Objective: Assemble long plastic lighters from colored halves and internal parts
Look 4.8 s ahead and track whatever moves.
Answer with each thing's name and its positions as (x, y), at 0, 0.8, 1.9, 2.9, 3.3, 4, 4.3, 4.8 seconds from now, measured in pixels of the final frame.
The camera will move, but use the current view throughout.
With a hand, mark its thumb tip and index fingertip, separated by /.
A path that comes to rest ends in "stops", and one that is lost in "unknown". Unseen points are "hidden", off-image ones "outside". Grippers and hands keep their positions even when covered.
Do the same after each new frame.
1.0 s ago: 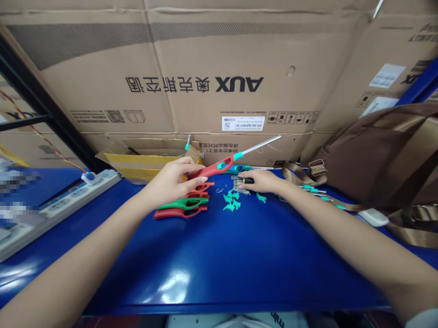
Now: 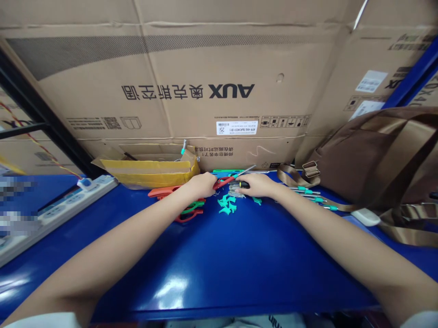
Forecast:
black and yellow screwdriver: (243, 184) (246, 188) (251, 180) (249, 178) (249, 177) (255, 175) (259, 186) (260, 200)
left hand: (218, 190)/(216, 184) (228, 183)/(227, 178) unknown
right hand: (236, 191)/(235, 182) (238, 195)/(241, 187) (243, 184)/(245, 179) (244, 180)/(244, 171) (243, 180)/(243, 170) (250, 178)/(252, 177) (255, 190)/(255, 187) (255, 205)/(253, 202)

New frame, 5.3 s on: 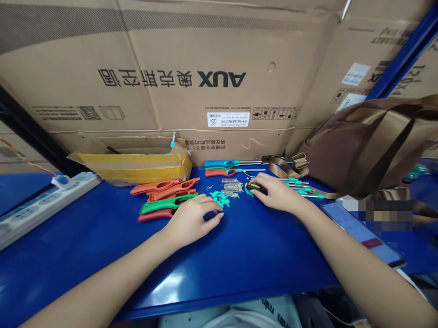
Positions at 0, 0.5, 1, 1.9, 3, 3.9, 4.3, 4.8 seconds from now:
black and yellow screwdriver: (258, 188) (270, 174) (265, 186) hidden (262, 193) stops
green lighter shell half: (168, 204) (168, 204) (168, 204) (178, 199) (181, 232) (219, 242) (219, 251) (235, 241)
green lighter shell half: hidden hidden hidden hidden (185, 223) (226, 221) (228, 216) (228, 216)
left hand: (221, 216)/(223, 216) (224, 222)/(228, 224) (224, 224)/(227, 226) (190, 203)/(186, 195) (184, 241)/(177, 233) (243, 254)/(240, 245) (217, 267)/(227, 245) (232, 253)/(235, 230)
right hand: (252, 190)/(248, 188) (270, 176)/(264, 172) (260, 189)/(256, 185) (249, 197)/(239, 192) (235, 220)/(230, 219) (238, 229)/(237, 220) (252, 194)/(249, 194) (287, 197)/(281, 195)

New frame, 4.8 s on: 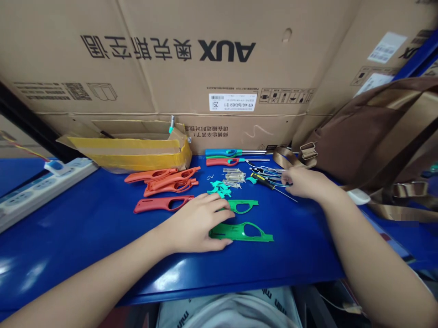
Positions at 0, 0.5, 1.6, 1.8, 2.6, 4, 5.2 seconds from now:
green lighter shell half: (236, 232) (233, 226) (220, 223) (218, 223) (215, 224) (213, 223) (217, 221)
metal nozzle tube with wired igniter: hidden (284, 170) (241, 212) (239, 213) (254, 227) (250, 217) (251, 216)
left hand: (232, 243)/(236, 221) (225, 232)/(220, 222) (210, 230)/(202, 224) (218, 234)/(211, 223) (213, 230)/(206, 223) (209, 230)/(210, 221) (220, 228)/(218, 218)
right hand: (292, 188)/(285, 186) (288, 171)/(285, 172) (245, 213)/(243, 216) (244, 213)/(241, 216) (263, 228)/(267, 227) (255, 217)/(256, 220) (248, 215)/(252, 216)

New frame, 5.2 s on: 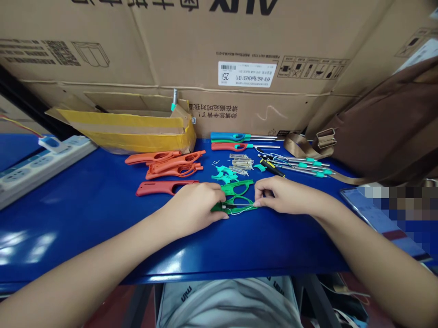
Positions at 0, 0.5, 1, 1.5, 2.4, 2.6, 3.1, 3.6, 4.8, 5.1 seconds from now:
metal nozzle tube with wired igniter: (257, 205) (260, 204) (260, 203) (262, 205) (260, 204) (260, 204) (260, 205) (260, 206) (261, 205) (267, 204)
left hand: (225, 215)/(223, 205) (225, 210)/(222, 207) (225, 206)/(223, 208) (224, 202)/(223, 205) stops
right hand: (255, 203)/(259, 205) (258, 206)/(249, 204) (253, 207)/(250, 204) (260, 208)/(250, 210) (250, 209)/(252, 209) (250, 208)/(253, 211) (252, 210)/(252, 209) (253, 210)/(253, 206) (245, 183)/(235, 176) (249, 175)/(247, 172)

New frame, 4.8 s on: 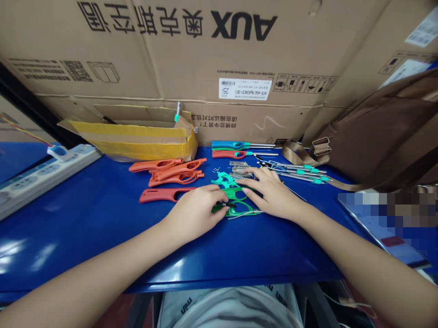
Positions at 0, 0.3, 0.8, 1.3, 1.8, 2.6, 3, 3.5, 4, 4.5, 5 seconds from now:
small teal plastic trigger: hidden hidden hidden hidden (239, 183) (246, 179) (245, 196) (242, 208) (245, 205) (240, 212) (239, 204)
left hand: (225, 207)/(229, 206) (225, 207)/(229, 205) (225, 206)/(229, 205) (224, 206)/(227, 207) (224, 207)/(227, 207) (234, 206)/(234, 197) (232, 202)/(231, 207) (229, 202)/(229, 205) (233, 208)/(233, 207) (247, 226)/(237, 222) (235, 209)/(240, 207)
right hand: (245, 190)/(236, 183) (249, 182)/(247, 179) (255, 182)/(254, 179) (242, 190)/(239, 191) (244, 190)/(245, 190) (246, 180)/(248, 181) (243, 196)/(245, 196) (244, 214)/(242, 209) (248, 209)/(247, 207) (240, 218)/(238, 214) (249, 206)/(238, 205)

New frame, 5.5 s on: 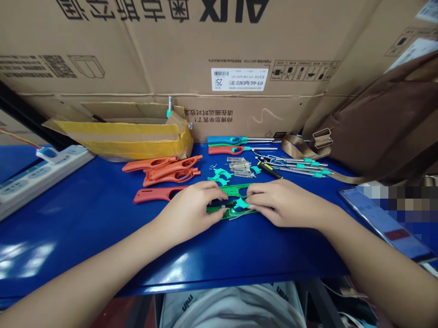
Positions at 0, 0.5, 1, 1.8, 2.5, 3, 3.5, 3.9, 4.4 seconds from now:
left hand: (224, 208)/(229, 201) (223, 205)/(227, 207) (225, 204)/(230, 205) (228, 201)/(229, 202) (227, 202)/(230, 203) (227, 203)/(230, 206) (227, 220)/(229, 209) (224, 215)/(228, 206) (224, 212)/(229, 201)
right hand: (253, 205)/(254, 213) (251, 205)/(253, 210) (247, 207)/(247, 211) (244, 206)/(247, 213) (244, 206)/(245, 212) (244, 206)/(245, 212) (244, 206)/(245, 213) (243, 205)/(244, 211) (243, 204)/(245, 209)

